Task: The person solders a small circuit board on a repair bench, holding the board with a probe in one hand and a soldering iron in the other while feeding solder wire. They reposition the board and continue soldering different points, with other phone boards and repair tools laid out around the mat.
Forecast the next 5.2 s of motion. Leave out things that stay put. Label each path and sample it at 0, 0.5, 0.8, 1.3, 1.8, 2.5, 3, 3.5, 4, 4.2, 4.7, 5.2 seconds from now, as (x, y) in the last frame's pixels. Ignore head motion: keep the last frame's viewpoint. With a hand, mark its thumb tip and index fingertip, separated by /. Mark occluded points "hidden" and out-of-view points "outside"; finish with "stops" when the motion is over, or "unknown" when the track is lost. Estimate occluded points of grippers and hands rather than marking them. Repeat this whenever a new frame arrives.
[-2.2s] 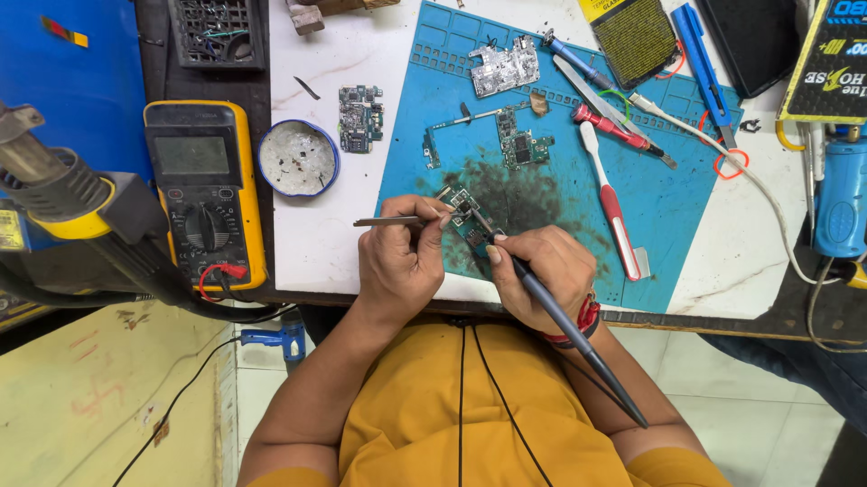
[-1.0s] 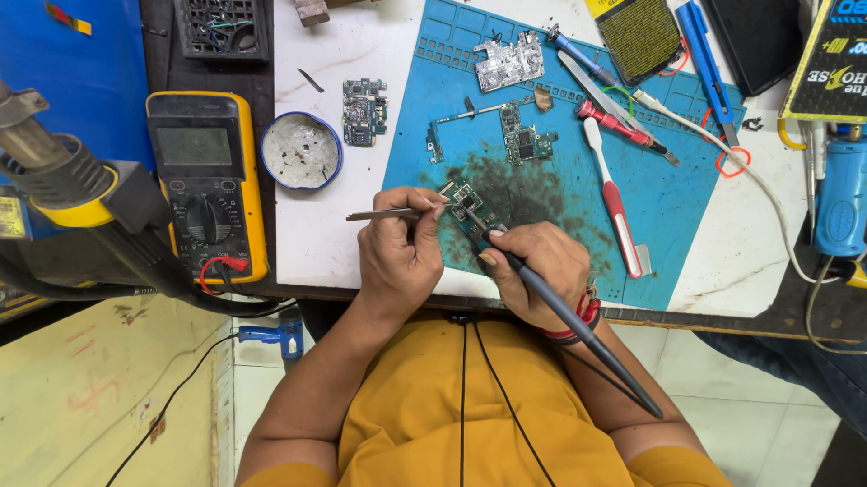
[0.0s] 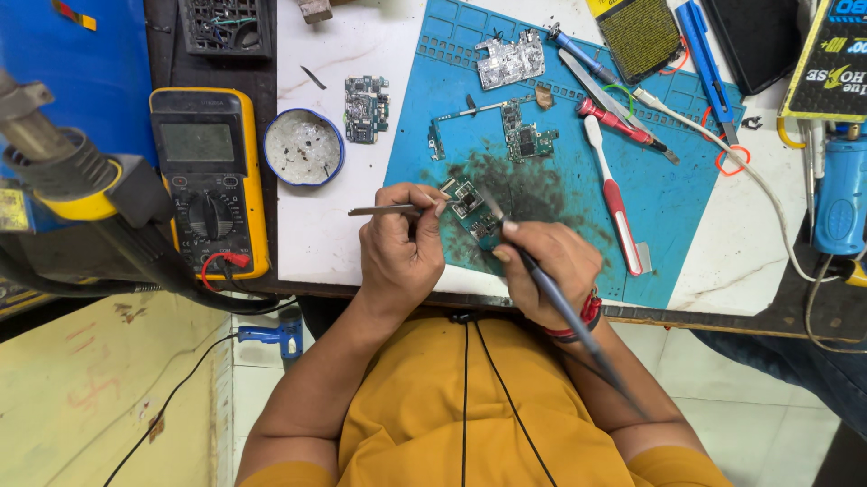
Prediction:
dark grey soldering iron: (549, 288) (503, 254) (503, 251) (543, 266) (555, 290) (547, 294) (548, 295) (545, 294) (518, 236) (514, 242) (553, 278) (545, 294)
flat metal tweezers: (397, 208) (401, 194) (399, 193) (385, 191) (403, 200) (399, 201) (399, 201) (398, 202) (405, 201) (398, 198) (406, 208) (403, 210)
right hand: (495, 241)/(509, 224) (491, 229)/(483, 193) (495, 218)/(471, 192) (505, 227)/(526, 204) (514, 246)/(520, 249) (499, 244)/(506, 241) (502, 247)/(509, 243) (499, 248)/(506, 244) (508, 222)/(507, 183) (483, 224)/(502, 194) (518, 236)/(531, 227) (504, 251)/(519, 249)

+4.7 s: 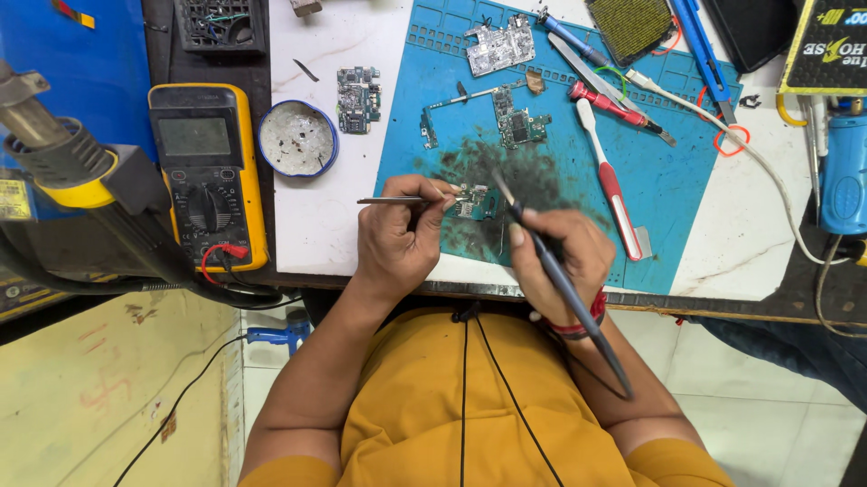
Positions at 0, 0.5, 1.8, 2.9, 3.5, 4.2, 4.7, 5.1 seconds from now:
dark grey soldering iron: (553, 266) (545, 282) (545, 281) (551, 275) (549, 276) (549, 277) (548, 279) (556, 285)
right hand: (517, 225)/(529, 216) (503, 240)/(517, 238) (503, 240)/(514, 237) (498, 233)/(513, 228) (498, 233)/(511, 229) (499, 231)/(512, 228) (500, 234)/(509, 230) (503, 237)/(511, 238)

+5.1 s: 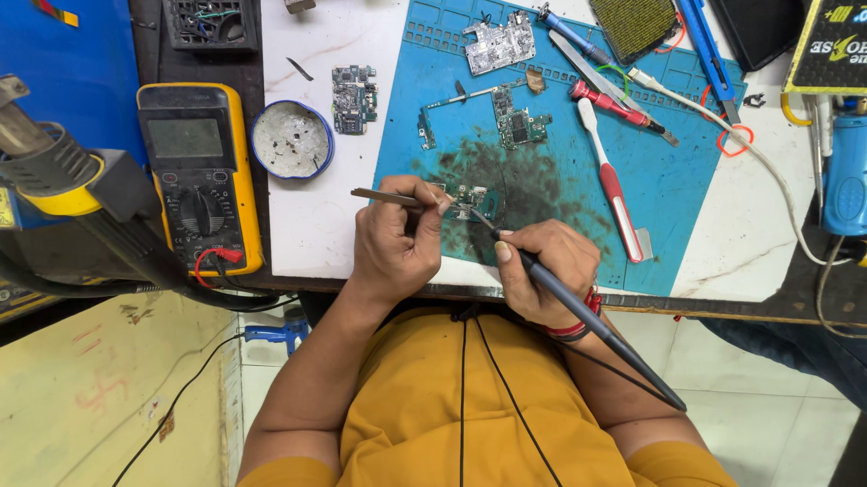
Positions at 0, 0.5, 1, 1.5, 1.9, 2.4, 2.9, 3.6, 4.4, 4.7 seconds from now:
dark grey soldering iron: (555, 287) (552, 288) (560, 289) (555, 288) (555, 287) (563, 282) (559, 281) (507, 239) (544, 277) (548, 285)
right hand: (502, 238)/(510, 239) (499, 238)/(510, 240) (508, 237)/(518, 240) (498, 237)/(512, 240) (499, 237)/(514, 241) (504, 233)/(518, 238) (500, 235)/(514, 238) (491, 219)/(488, 184) (503, 230)/(511, 209) (505, 238)/(517, 236)

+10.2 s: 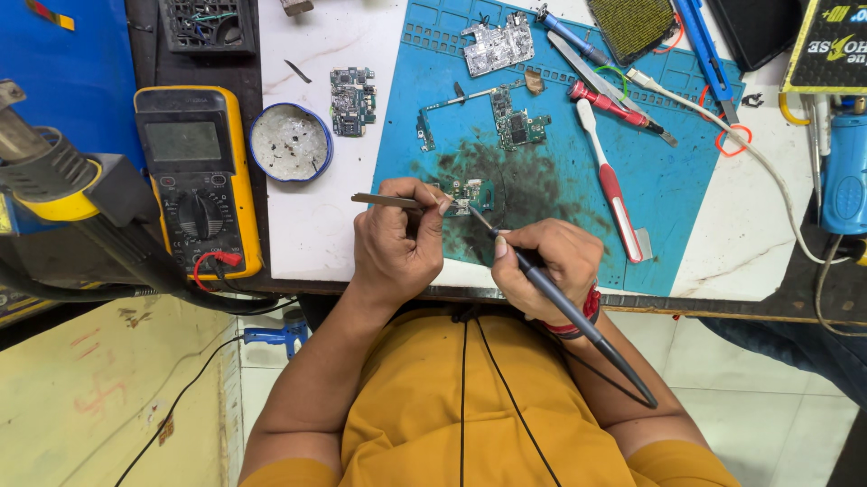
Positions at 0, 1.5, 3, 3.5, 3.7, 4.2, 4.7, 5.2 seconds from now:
dark grey soldering iron: (545, 285) (547, 286) (547, 285) (547, 285) (547, 285) (546, 283) (545, 262) (561, 276)
right hand: (502, 241)/(513, 240) (502, 240)/(513, 239) (503, 243)/(513, 241) (503, 240)/(514, 240) (502, 240)/(513, 239) (503, 238)/(513, 236) (502, 227)/(528, 213) (501, 231)/(515, 232)

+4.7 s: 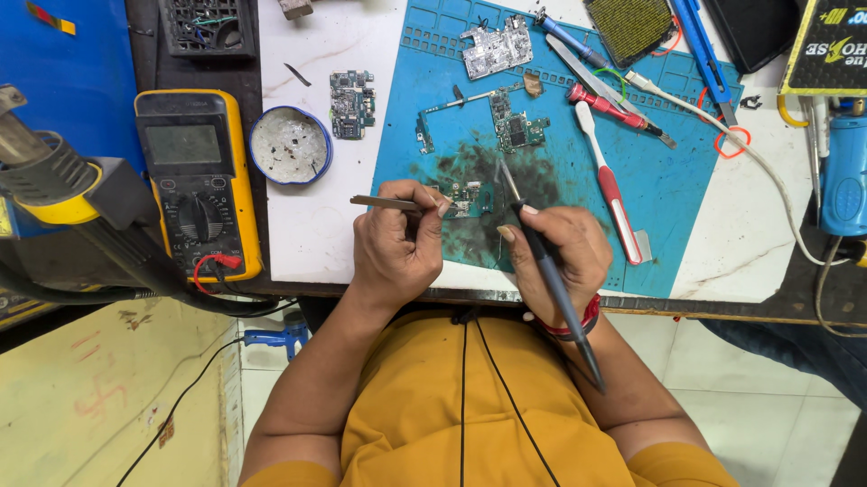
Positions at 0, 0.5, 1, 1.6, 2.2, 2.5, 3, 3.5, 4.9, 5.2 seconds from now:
dark grey soldering iron: (545, 264) (561, 278) stops
right hand: (502, 229)/(528, 215) (501, 233)/(515, 234) stops

